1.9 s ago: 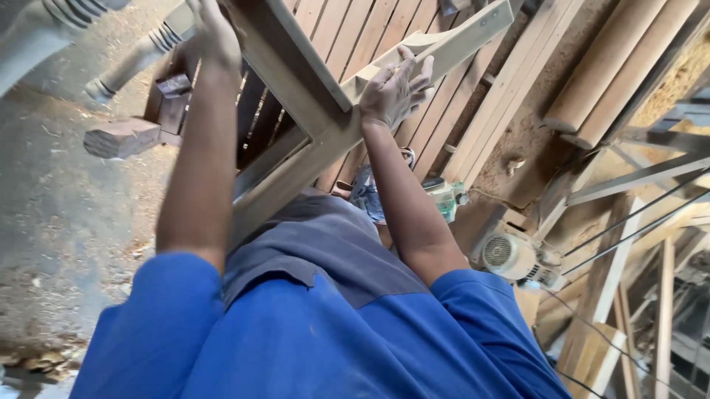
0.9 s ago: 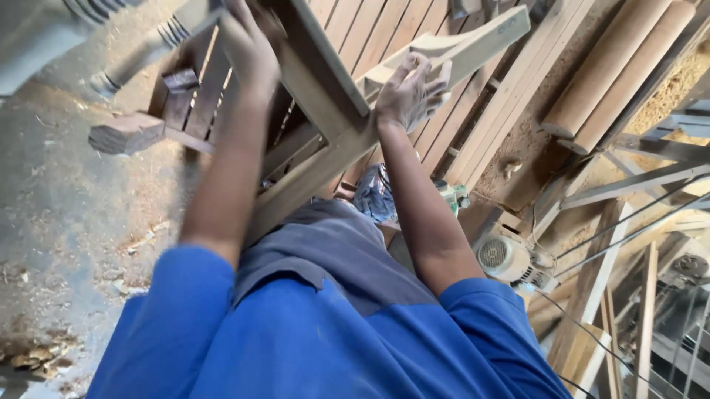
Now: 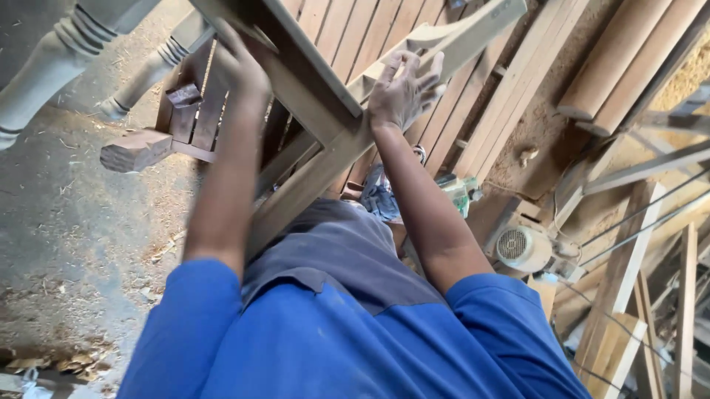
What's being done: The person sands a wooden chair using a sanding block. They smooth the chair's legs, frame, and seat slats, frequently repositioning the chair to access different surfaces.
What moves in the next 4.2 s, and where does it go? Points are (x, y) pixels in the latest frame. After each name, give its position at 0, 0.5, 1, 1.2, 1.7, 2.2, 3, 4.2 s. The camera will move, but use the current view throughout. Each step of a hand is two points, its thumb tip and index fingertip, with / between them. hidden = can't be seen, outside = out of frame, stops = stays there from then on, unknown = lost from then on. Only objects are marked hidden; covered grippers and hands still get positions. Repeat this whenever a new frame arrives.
wooden chair: (305, 83) (287, 72) (300, 85) (292, 92) (301, 94) (301, 99) (281, 86) (284, 87)
reddish-brown sanding block: (257, 39) (315, 129) (312, 131) (311, 132) (287, 111) (295, 124) (306, 120) hidden
left hand: (227, 36)/(233, 36) (296, 112)/(295, 128) unknown
right hand: (394, 61)/(398, 65) (388, 59)/(389, 64) (389, 56)/(393, 60) (386, 74)/(386, 67) (379, 89)/(384, 77) (343, 102)/(339, 90) (338, 111)/(334, 102) (340, 112)/(336, 104)

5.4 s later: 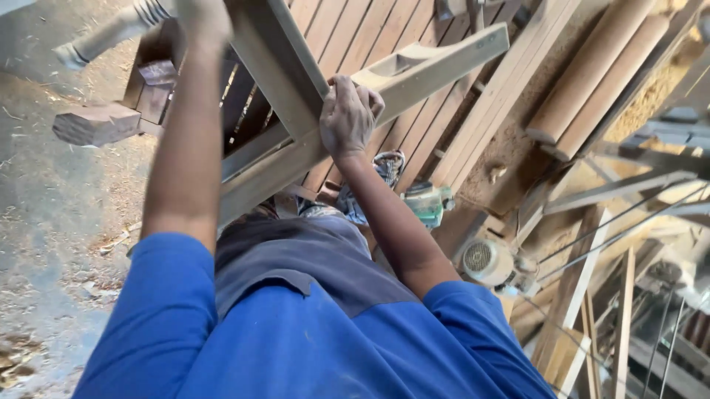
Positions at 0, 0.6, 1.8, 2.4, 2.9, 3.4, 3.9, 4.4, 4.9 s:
wooden chair: (283, 72) (272, 52) (265, 23) (270, 36) (266, 39) (258, 17) (262, 46) (257, 26) (256, 32)
reddish-brown sanding block: hidden (291, 104) (267, 52) outside (241, 6) (263, 53) (292, 132) (287, 106) hidden
left hand: (241, 11)/(221, 17) (276, 75)/(265, 89) (243, 12)/(240, 32) outside outside (243, 18)/(242, 40) (293, 109)/(270, 115) (280, 87)/(268, 95) outside
right hand: (332, 89)/(331, 84) (332, 97)/(330, 86) (331, 97)/(326, 87) (329, 98)/(325, 88) (330, 99)/(325, 89) (328, 95)/(324, 88) (321, 99)/(336, 74) stops

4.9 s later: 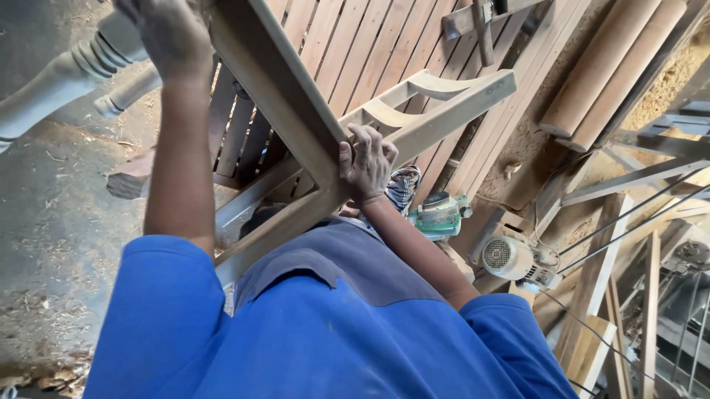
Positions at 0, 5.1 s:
wooden chair: (286, 94) (316, 139)
right hand: (344, 145)/(351, 125) (414, 134)/(421, 119)

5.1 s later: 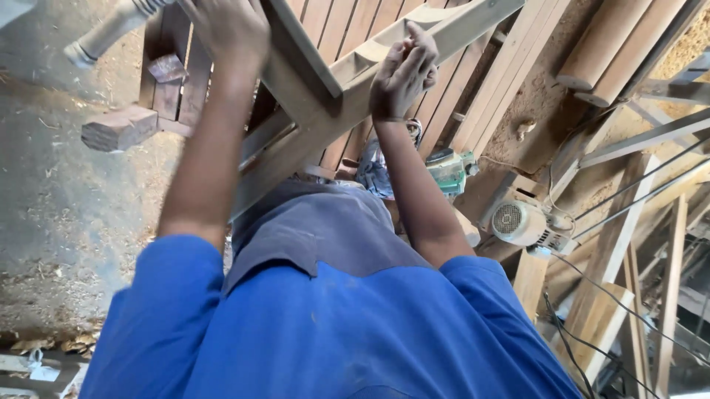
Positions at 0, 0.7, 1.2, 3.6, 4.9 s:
wooden chair: (288, 61) (287, 58) (289, 66) (298, 68) (298, 73)
reddish-brown sanding block: hidden (317, 105) (311, 120) (301, 147) (309, 157)
right hand: (400, 49)/(407, 29) (388, 46)/(394, 35) (386, 47)/(386, 37) (375, 57)/(377, 54) (377, 56)/(383, 50)

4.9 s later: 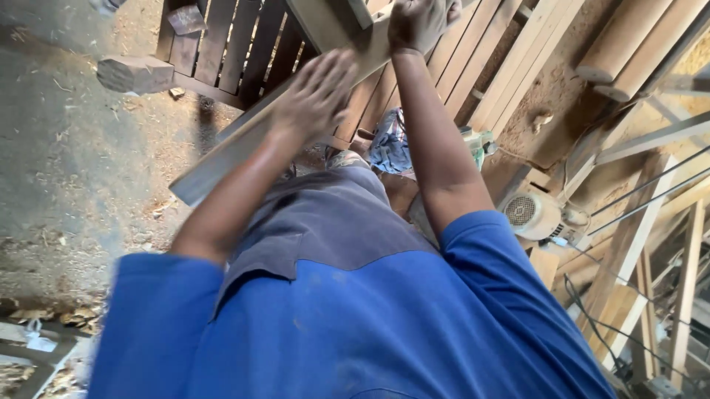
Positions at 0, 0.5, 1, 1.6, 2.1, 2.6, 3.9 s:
wooden chair: (327, 17) (338, 20) outside (314, 1) outside outside outside
reddish-brown sanding block: (336, 98) (223, 194) (416, 53) (233, 190) (417, 58) (315, 142) hidden
left hand: (352, 111)/(355, 65) (227, 197)/(229, 168) (421, 64)/(450, 18) (244, 198)/(254, 168) (423, 74)/(447, 28) (326, 155)/(342, 113) (351, 103)/(325, 59)
right hand: (411, 0)/outside outside/(446, 9) (436, 147)/(432, 143) (396, 179)/(391, 178) (440, 170)/(430, 170) (431, 160)/(419, 163) outside

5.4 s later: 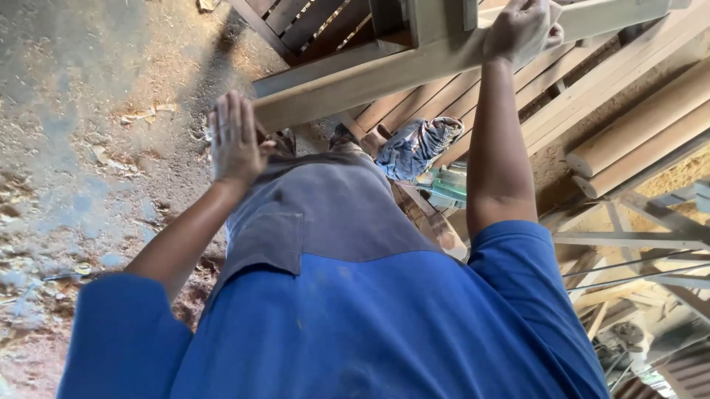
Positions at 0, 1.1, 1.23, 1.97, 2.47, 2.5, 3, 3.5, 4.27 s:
wooden chair: (435, 17) (439, 4) outside outside (431, 7) (432, 9) (428, 15) (425, 21) (438, 1)
reddish-brown sanding block: (255, 133) (236, 147) (243, 143) (261, 124) (290, 126) (281, 130) (338, 115) (389, 101) (438, 85)
left hand: (280, 143)/(246, 100) (254, 156)/(248, 124) (250, 157)/(254, 117) (283, 133)/(270, 96) (311, 142)/(305, 93) (297, 147)/(293, 101) (378, 118)/(379, 70) (396, 111)/(397, 66) (441, 95)/(459, 61)
right hand: outside/(517, 6) outside/(513, 3) outside outside/(514, 2) outside/(504, 14) outside/(503, 17) (511, 18)/(509, 26) (499, 28)/(509, 25) outside

